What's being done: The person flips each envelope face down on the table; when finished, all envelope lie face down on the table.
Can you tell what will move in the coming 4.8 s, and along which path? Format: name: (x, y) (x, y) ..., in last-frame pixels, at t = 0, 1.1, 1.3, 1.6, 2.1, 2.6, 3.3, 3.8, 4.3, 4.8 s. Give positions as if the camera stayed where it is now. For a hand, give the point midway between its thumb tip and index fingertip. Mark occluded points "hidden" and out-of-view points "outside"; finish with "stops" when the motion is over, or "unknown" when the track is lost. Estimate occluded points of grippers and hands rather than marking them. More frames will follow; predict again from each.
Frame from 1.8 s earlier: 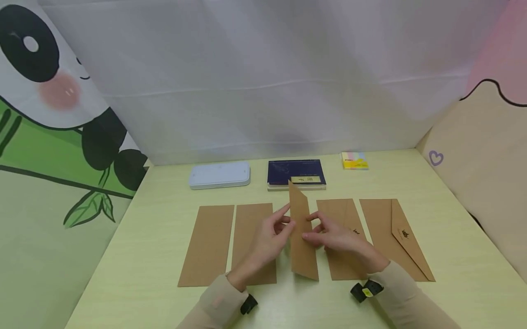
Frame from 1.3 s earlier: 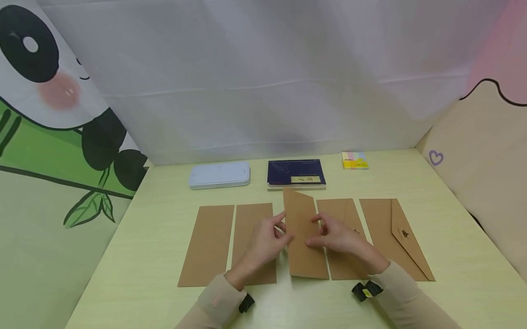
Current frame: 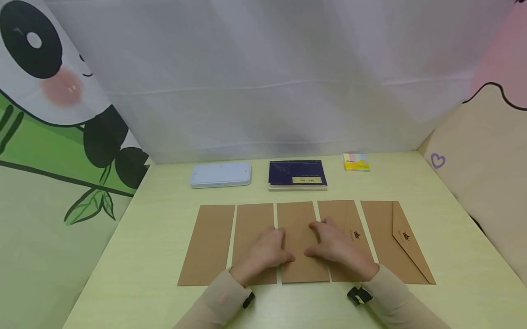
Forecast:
left hand: (282, 249) (280, 252) (279, 252) (280, 252) (283, 242) (308, 240) (315, 255) stops
right hand: (299, 237) (299, 238) (299, 238) (304, 231) (332, 226) (347, 229) (350, 231) stops

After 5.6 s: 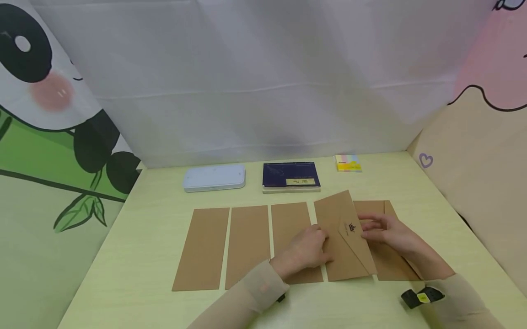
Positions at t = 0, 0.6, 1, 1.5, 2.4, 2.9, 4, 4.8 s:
brown paper envelope: (342, 235) (341, 234) (341, 233) (338, 229) (336, 225) (338, 225) (340, 233) (340, 238)
left hand: (321, 249) (330, 241) (333, 235) (335, 229) (332, 223) (323, 224) (324, 256) (322, 265)
right hand: (351, 224) (348, 222) (338, 231) (332, 226) (332, 226) (336, 228) (341, 236) (342, 243)

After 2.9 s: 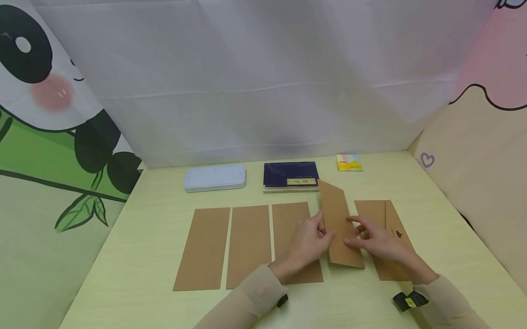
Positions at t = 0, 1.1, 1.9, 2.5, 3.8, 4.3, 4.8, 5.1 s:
brown paper envelope: (339, 225) (341, 233) stops
left hand: (324, 224) (325, 256) (323, 265) (338, 256) (358, 254) stops
right hand: (337, 228) (343, 236) (343, 243) (362, 233) (392, 232) stops

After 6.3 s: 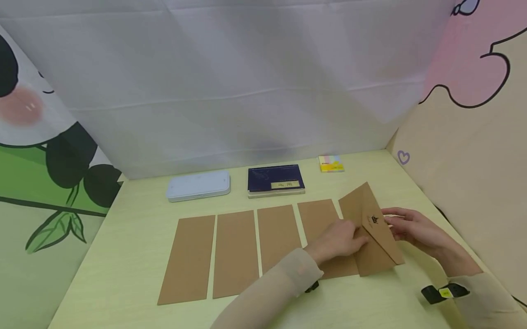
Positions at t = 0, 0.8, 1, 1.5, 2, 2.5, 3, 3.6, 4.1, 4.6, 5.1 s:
left hand: (354, 239) (358, 229) (359, 226) (359, 220) (351, 221) (348, 236) (351, 253) (356, 258) (356, 261) (355, 261) (341, 246)
right hand: (373, 217) (356, 226) (357, 223) (359, 222) (362, 223) (367, 226) stops

